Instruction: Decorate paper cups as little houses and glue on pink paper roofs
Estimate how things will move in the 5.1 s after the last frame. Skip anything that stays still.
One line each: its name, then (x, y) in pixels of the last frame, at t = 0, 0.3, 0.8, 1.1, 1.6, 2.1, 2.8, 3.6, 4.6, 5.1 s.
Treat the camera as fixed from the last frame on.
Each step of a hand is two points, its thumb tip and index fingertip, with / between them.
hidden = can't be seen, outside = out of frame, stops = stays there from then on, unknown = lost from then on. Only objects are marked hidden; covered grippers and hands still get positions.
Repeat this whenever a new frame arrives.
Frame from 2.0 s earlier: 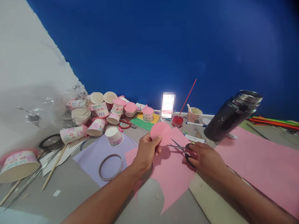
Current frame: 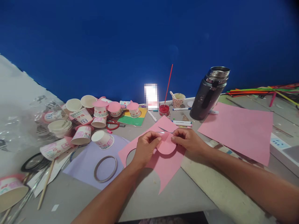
pink paper circle (cone roof): (166, 144) (165, 144) (167, 148) (167, 150) (168, 152) (167, 151) (169, 151) (172, 151) (162, 140) (165, 142)
left hand: (162, 138)/(161, 139) (162, 139)/(162, 140) (164, 141)/(166, 139) (166, 142)/(167, 143) (167, 144)/(165, 146) (165, 144)/(163, 147) (167, 145)/(164, 148) (168, 150)/(167, 154) (162, 139)/(162, 143) (164, 142)/(163, 146)
right hand: (171, 139)/(175, 142) (173, 140)/(173, 144) (173, 142)/(171, 146) (172, 145)/(170, 148) (170, 143)/(173, 147) (172, 146)/(172, 147) (172, 145)/(175, 148) (171, 144)/(168, 140) (200, 116)/(200, 119) (197, 135)/(196, 138)

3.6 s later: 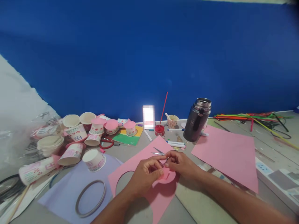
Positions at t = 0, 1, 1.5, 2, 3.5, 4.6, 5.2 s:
pink paper circle (cone roof): (166, 175) (157, 162) (160, 164) (158, 166) (157, 162) (168, 179) (163, 175)
white glue stick: (205, 134) (205, 134) (205, 134) (205, 134) (170, 147) (157, 154) (154, 154)
left hand: (163, 174)/(161, 178) (157, 161)/(157, 166) (159, 165)/(158, 169) (158, 165)/(156, 170) (156, 161)/(154, 166) (162, 167)/(160, 169) (159, 165)/(158, 166)
right hand: (165, 167)/(163, 162) (192, 138)/(193, 141) (191, 158)/(190, 161) (175, 157)/(179, 159) (170, 148)/(169, 145) (158, 160)/(164, 156) (156, 164)/(161, 164)

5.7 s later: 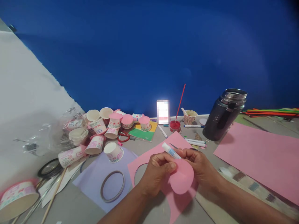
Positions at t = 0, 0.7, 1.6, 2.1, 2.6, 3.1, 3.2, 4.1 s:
pink paper circle (cone roof): (181, 176) (181, 172) (177, 159) (178, 165) (177, 167) (176, 168) (176, 168) (176, 166)
white glue stick: (171, 151) (172, 150) (187, 145) (184, 150) (182, 154) (181, 155) (181, 155) (201, 143)
left hand: (178, 166)/(176, 168) (178, 163)/(175, 166) (172, 155)/(172, 158) (173, 156)/(174, 160) (174, 159)/(172, 162) (173, 157)/(171, 162) (173, 158)/(172, 162) (171, 158)/(169, 163)
right hand: (175, 163)/(177, 162) (175, 161)/(174, 154) (191, 138)/(187, 141) (188, 142)/(184, 146) (184, 154)/(183, 152) (184, 155)/(183, 153) (185, 155)/(182, 153) (201, 136)/(198, 135)

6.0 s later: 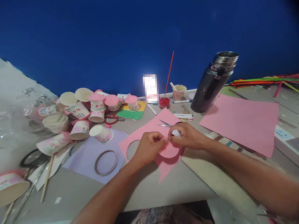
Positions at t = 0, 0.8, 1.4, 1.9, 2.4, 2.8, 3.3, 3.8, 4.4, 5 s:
pink paper circle (cone roof): (169, 148) (166, 137) (161, 133) (163, 140) (163, 143) (162, 145) (161, 143) (161, 145) (158, 139) (156, 135)
white glue stick: (176, 133) (181, 125) (175, 125) (170, 131) (168, 135) (168, 136) (171, 131) (167, 139) (178, 114) (177, 117)
left hand: (168, 139)/(165, 146) (163, 130)/(169, 129) (167, 131)/(164, 133) (160, 134)/(167, 138) (161, 136)/(164, 143) (162, 139)/(163, 145) (164, 136)/(162, 142) (165, 138)/(169, 137) (160, 133)/(163, 127) (158, 129)/(158, 127)
right hand: (172, 137)/(170, 142) (171, 128)/(169, 130) (170, 126)/(170, 124) (163, 136)/(163, 130) (163, 140)/(161, 134) (163, 140)/(162, 134) (166, 132)/(166, 129) (163, 142)/(163, 139) (174, 115)/(174, 114) (173, 117)/(173, 116)

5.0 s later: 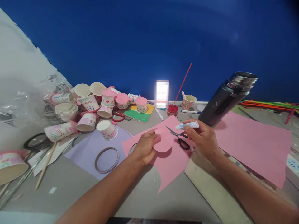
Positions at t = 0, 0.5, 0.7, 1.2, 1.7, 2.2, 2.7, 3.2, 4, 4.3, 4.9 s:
pink paper circle (cone roof): (163, 141) (161, 137) (164, 137) (168, 140) (170, 139) (171, 138) (171, 140) (171, 143) (174, 151) stops
white glue stick: (187, 126) (185, 126) (183, 127) (183, 128) (186, 126) (186, 126) (184, 127) (184, 127) (180, 133) stops
left hand: (166, 135)/(165, 132) (158, 129)/(161, 126) (158, 128)/(160, 127) (166, 145)/(165, 126) (170, 141)/(163, 132) (167, 140)/(160, 130) (168, 138)/(165, 139) (166, 141)/(163, 144) (172, 146)/(167, 152) stops
right hand: (184, 126)/(182, 125) (181, 125)/(180, 122) (179, 126)/(177, 123) (176, 135)/(176, 125) (180, 134)/(180, 124) (180, 132)/(180, 123) (178, 134)/(177, 124) (180, 130)/(177, 124) (176, 141)/(173, 131) stops

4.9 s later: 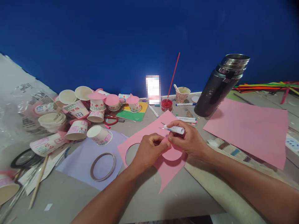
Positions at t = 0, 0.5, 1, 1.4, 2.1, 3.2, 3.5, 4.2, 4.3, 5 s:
pink paper circle (cone roof): (172, 149) (167, 145) (164, 141) (158, 133) (164, 142) (161, 132) (157, 137) (163, 139) (165, 141) (166, 150)
white glue stick: (175, 129) (178, 124) (179, 125) (179, 125) (176, 130) (190, 109) (187, 113) (187, 118) (186, 119) (186, 126)
left hand: (169, 143)/(165, 149) (166, 141)/(156, 147) (162, 136)/(155, 146) (157, 132)/(154, 140) (162, 133)/(158, 146) (159, 135)/(157, 136) (160, 134)/(155, 140) (163, 136)/(158, 130) (165, 138)/(160, 132) (167, 140)/(164, 141)
right hand: (170, 138)/(167, 129) (172, 130)/(171, 123) (173, 130)/(170, 123) (172, 129)/(170, 122) (170, 134)/(167, 127) (187, 111)/(185, 107) (184, 111)/(184, 111) (185, 122)/(185, 123) (177, 126)/(178, 129) (170, 143)/(179, 145)

